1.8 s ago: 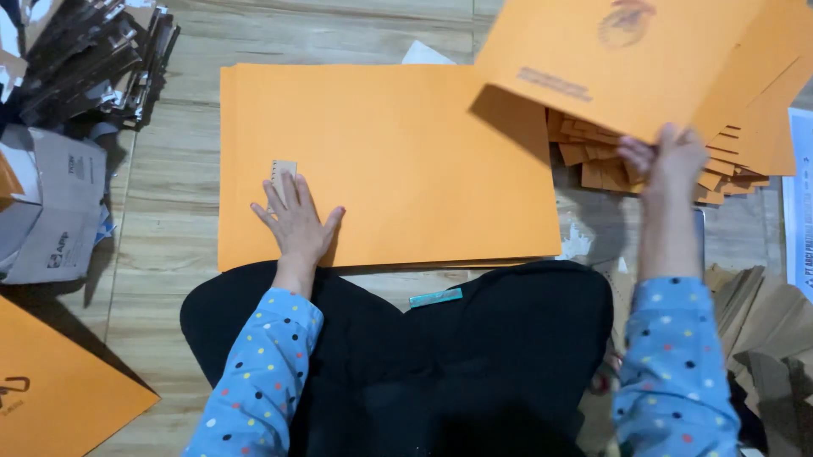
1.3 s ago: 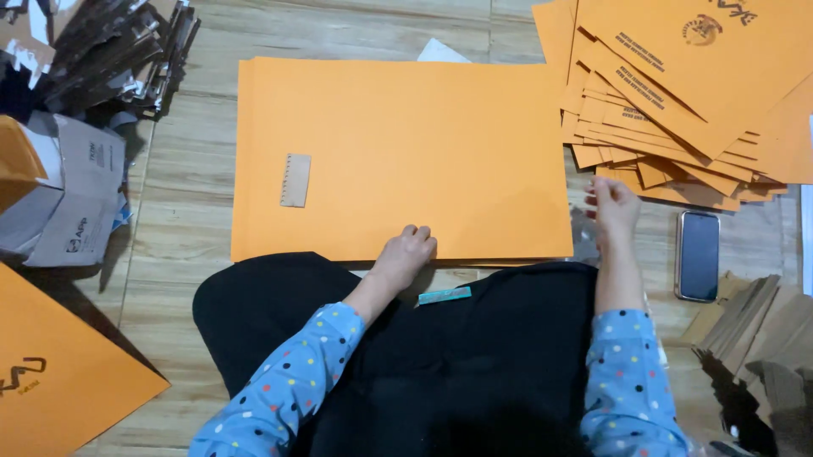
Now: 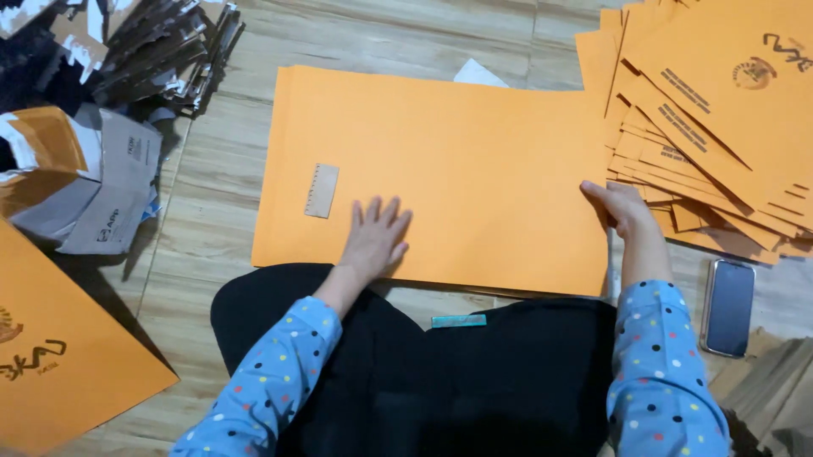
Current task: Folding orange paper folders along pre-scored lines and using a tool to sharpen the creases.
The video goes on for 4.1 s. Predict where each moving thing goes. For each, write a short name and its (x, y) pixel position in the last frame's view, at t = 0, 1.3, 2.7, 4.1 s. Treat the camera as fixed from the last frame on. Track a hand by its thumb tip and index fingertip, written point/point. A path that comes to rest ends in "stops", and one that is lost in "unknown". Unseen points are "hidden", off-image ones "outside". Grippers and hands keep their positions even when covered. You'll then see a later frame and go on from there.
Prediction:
orange printed paper folder: (438, 182) (551, 109) (485, 163) (491, 170)
small brown cardboard strip: (323, 190) (323, 190) (323, 190) (384, 220)
left hand: (407, 247)/(410, 217) (352, 145)/(342, 127) (423, 178)/(411, 166) (398, 272)/(407, 220)
right hand: (584, 186)/(594, 191) (680, 206)/(703, 200) (479, 200)/(525, 159) (492, 210)/(535, 169)

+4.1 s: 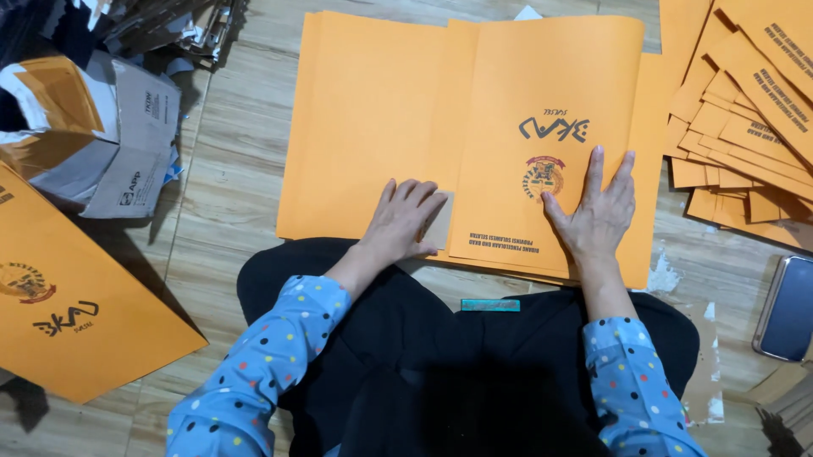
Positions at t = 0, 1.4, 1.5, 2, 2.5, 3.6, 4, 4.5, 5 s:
left hand: (431, 253)/(443, 197) (422, 248)/(427, 192) (422, 250)/(427, 192) (420, 250)/(425, 192) (418, 246)/(423, 196) stops
right hand: (541, 192)/(599, 147) (539, 179)/(583, 141) stops

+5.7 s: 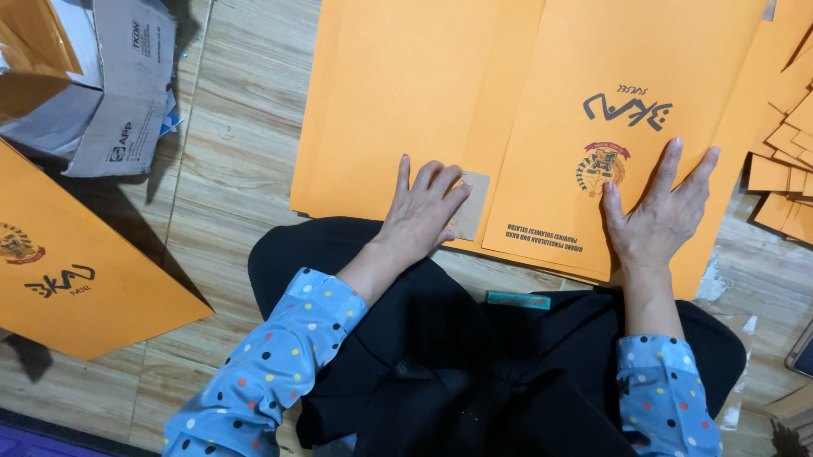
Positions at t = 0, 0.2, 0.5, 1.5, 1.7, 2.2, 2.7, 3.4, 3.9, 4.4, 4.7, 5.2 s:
left hand: (449, 240)/(463, 188) (449, 240)/(463, 190) (449, 241)/(463, 191) (448, 203)/(462, 200) (450, 215)/(463, 202) (455, 238)/(460, 198) (454, 239)/(459, 201) (454, 240)/(473, 195) (457, 236)/(487, 196) (453, 216)/(481, 198) stops
right hand: (608, 180)/(678, 141) (608, 179)/(677, 142) (609, 178)/(679, 141) (607, 179)/(677, 142) (607, 179)/(677, 142) (607, 178)/(676, 142) (608, 178)/(678, 142) (614, 163)/(690, 137) (609, 167)/(689, 139) (608, 171)/(691, 144) stops

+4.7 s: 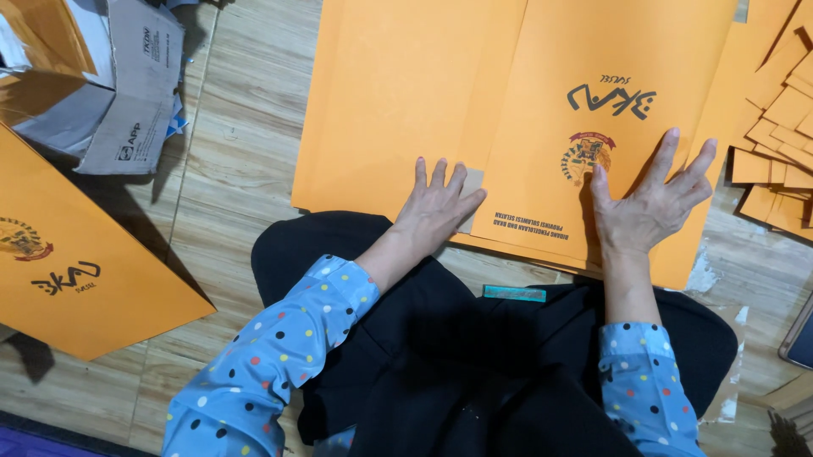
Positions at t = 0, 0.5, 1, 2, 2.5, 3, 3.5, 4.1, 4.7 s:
left hand: (449, 209)/(476, 191) (450, 209)/(477, 190) (448, 210)/(476, 191) (452, 214)/(477, 191) (467, 237)/(477, 194) (470, 236)/(480, 194) (466, 221)/(482, 191) (476, 228)/(482, 199) (476, 227)/(483, 198)
right hand: (599, 160)/(674, 132) (599, 159)/(670, 131) (601, 165)/(663, 138) (601, 165)/(662, 137) (602, 166)/(662, 137) (602, 167)/(662, 138) (599, 166)/(659, 139) (595, 165)/(651, 139) (595, 165)/(651, 138)

